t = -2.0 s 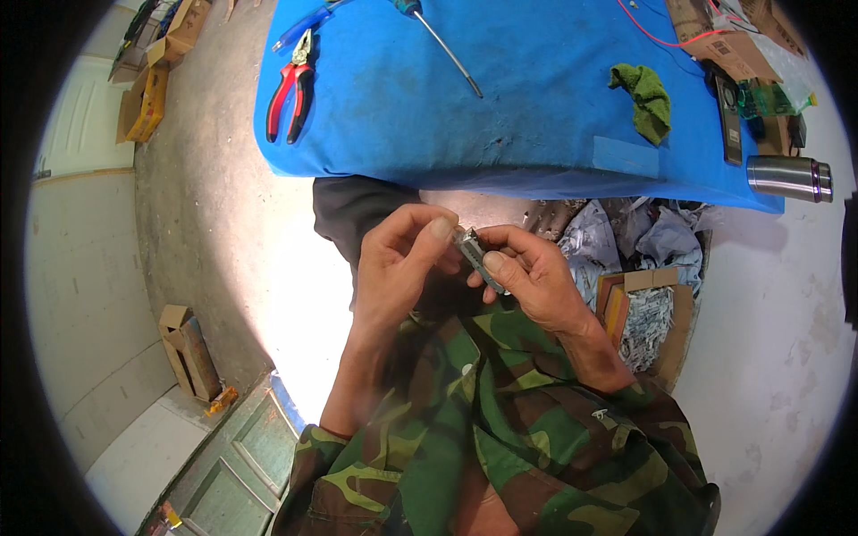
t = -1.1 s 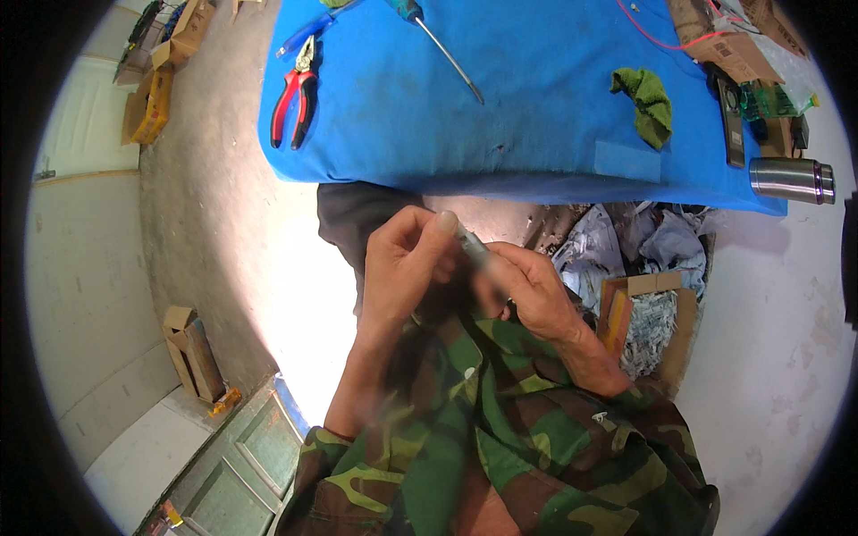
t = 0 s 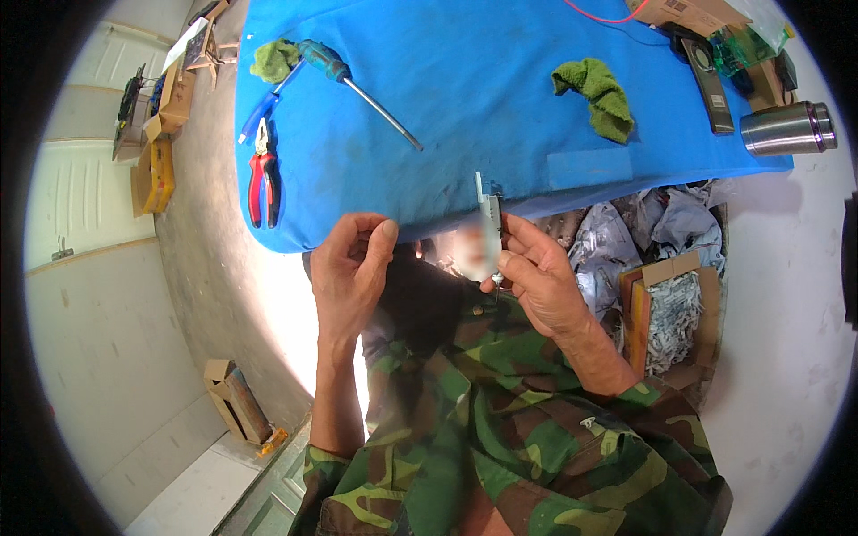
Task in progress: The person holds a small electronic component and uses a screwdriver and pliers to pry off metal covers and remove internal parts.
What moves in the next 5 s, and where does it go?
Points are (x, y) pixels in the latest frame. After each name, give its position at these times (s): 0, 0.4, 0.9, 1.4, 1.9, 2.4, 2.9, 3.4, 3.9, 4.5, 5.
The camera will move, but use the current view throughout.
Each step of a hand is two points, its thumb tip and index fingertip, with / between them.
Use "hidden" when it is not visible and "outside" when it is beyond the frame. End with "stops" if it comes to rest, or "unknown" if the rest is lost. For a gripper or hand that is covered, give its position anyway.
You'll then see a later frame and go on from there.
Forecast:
small silver metal component: (491, 228) (494, 226) (496, 223) (501, 222) (498, 213) (492, 216) (489, 215) (486, 211) stops
teal-handled screwdriver: (357, 90) (357, 90) (357, 90) (363, 113) (393, 276) (403, 287) (402, 285) (397, 282) stops
left hand: (389, 225)/(387, 227) (357, 191)/(354, 190) (306, 94)/(328, 61) (303, 133)/(304, 108) (380, 325)/(362, 292) (382, 336)/(371, 302) (383, 329)/(373, 296) (379, 323)/(366, 294) stops
right hand: (500, 253)/(483, 214) (503, 246)/(487, 218) (509, 233)/(486, 224) (514, 226)/(484, 223) (511, 213)/(478, 220) (501, 214)/(474, 227) (497, 212)/(474, 235) (493, 213)/(486, 240) stops

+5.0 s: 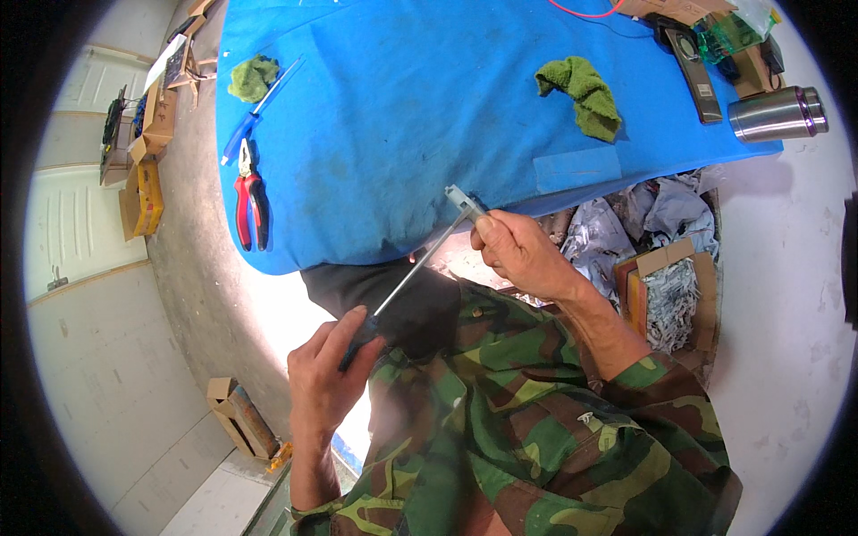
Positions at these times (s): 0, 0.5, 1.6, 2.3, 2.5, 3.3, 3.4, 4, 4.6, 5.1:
teal-handled screwdriver: (389, 300) (384, 301) (390, 312) (390, 307) (384, 309) (392, 318) (392, 317) (389, 312) stops
left hand: (373, 341)/(361, 309) (361, 343)/(354, 311) (373, 363)/(365, 328) (372, 359)/(364, 320) (361, 359)/(364, 323) (378, 365)/(365, 335) (378, 363)/(365, 335) (365, 358)/(365, 322) (372, 345)/(369, 318) (371, 345)/(366, 313)
right hand: (479, 220)/(479, 249) (473, 226)/(477, 241) (470, 229)/(482, 233) (470, 233)/(482, 236) stops

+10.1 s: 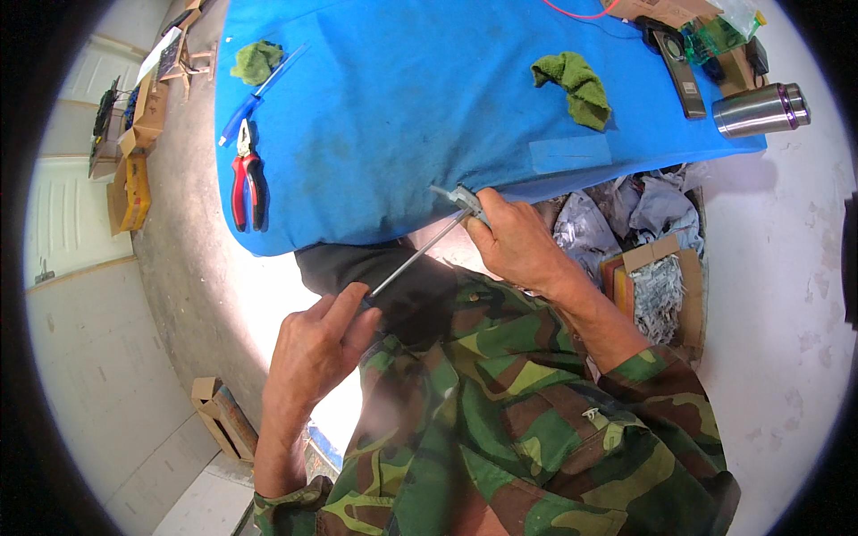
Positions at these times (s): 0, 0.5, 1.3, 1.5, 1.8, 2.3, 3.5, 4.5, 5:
small silver metal component: (472, 205) (473, 206) (481, 216) (481, 224) (475, 232) (498, 226) (499, 205) (492, 211) (483, 213)
teal-handled screwdriver: (381, 285) (389, 285) (402, 286) (402, 291) (402, 295) (394, 302) (416, 304) (424, 308) (411, 315)
left hand: (368, 316)/(363, 292) (373, 303)/(376, 296) (385, 299)/(395, 296) (387, 304)/(396, 299) (387, 309)/(396, 302) (377, 324)/(385, 314) (411, 343)/(402, 316) (426, 346)/(409, 315) (403, 347)/(411, 333)
right hand: (470, 221)/(481, 213) (469, 222)/(482, 214) (471, 236)/(479, 247) (469, 248)/(479, 260) (464, 260)/(474, 274) (504, 207)/(478, 202) (511, 207)/(514, 194) (502, 217)/(503, 205) (492, 223)/(498, 208)

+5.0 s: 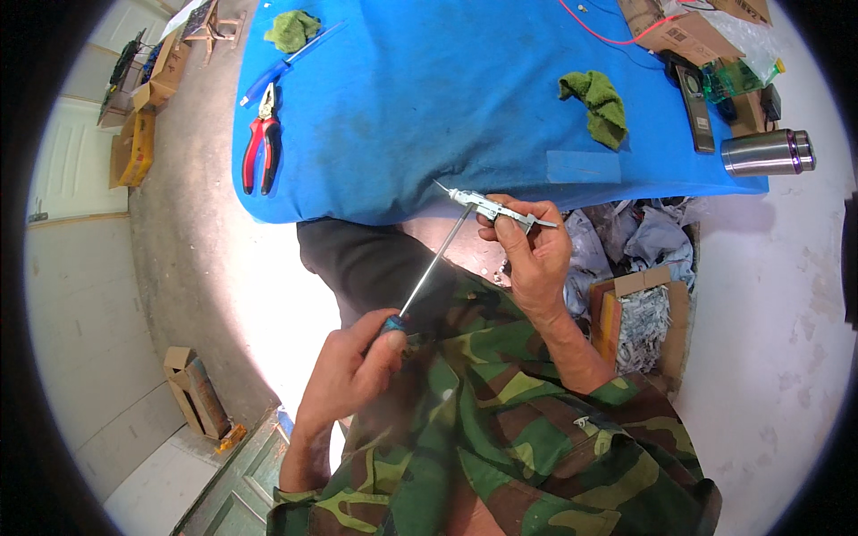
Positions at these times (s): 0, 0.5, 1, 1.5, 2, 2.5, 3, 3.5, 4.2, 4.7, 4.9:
small silver metal component: (495, 210) (499, 206) (495, 209) (485, 225) (484, 220) (482, 223) (480, 229) (482, 226) (474, 229) stops
teal-handled screwdriver: (409, 301) (417, 296) (421, 302) (419, 303) (425, 304) (420, 313) (414, 315) (415, 323) stops
left hand: (398, 332)/(405, 320) (409, 339)/(400, 306) (415, 348)/(406, 310) (413, 348)/(404, 310) (419, 349)/(410, 310) (403, 351)/(418, 324) (407, 355)/(407, 317) (407, 362)/(411, 326) (397, 361)/(411, 337) (409, 365)/(412, 335) (408, 364)/(411, 333)
right hand: (502, 220)/(509, 208) (510, 212)/(513, 204) (509, 218)/(511, 208) (505, 239)/(500, 226) (483, 234)/(478, 237) (478, 239)/(478, 239) (471, 249)/(478, 234) (477, 244)/(479, 232) (471, 246)/(473, 229) (473, 240)/(479, 220) (473, 242)/(479, 224)

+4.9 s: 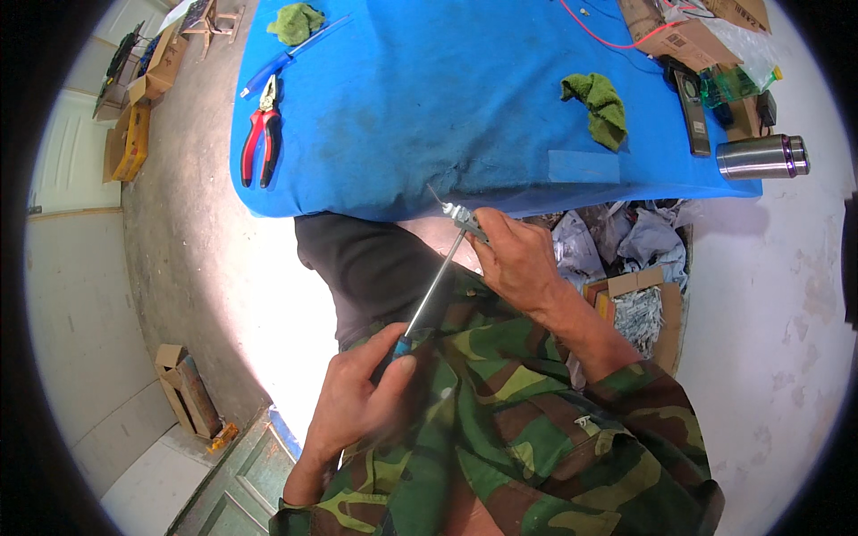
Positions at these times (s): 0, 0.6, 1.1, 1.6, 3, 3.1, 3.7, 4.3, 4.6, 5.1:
small silver metal component: (469, 222) (481, 218) (479, 230) (463, 232) (449, 223) (451, 226) (454, 219) (463, 224) (460, 235) (463, 246)
teal-handled screwdriver: (414, 320) (413, 315) (360, 207) (378, 111) (364, 103) stops
left hand: (408, 361)/(411, 330) (405, 364)/(399, 322) (358, 256)/(341, 223) (363, 147)/(350, 117) (425, 217)/(435, 220) (426, 218)/(437, 221) (387, 218)/(408, 217) (451, 265)/(438, 233) (449, 265)/(446, 240) (450, 271)/(449, 246)
right hand: (473, 239)/(479, 221) (479, 231)/(486, 220) (463, 249)/(462, 244) (444, 255)/(447, 242) (446, 243)/(449, 220) (447, 245)/(450, 222) (461, 246)/(466, 206) (463, 234)/(462, 227) (458, 240)/(458, 233) (466, 253)/(460, 242)

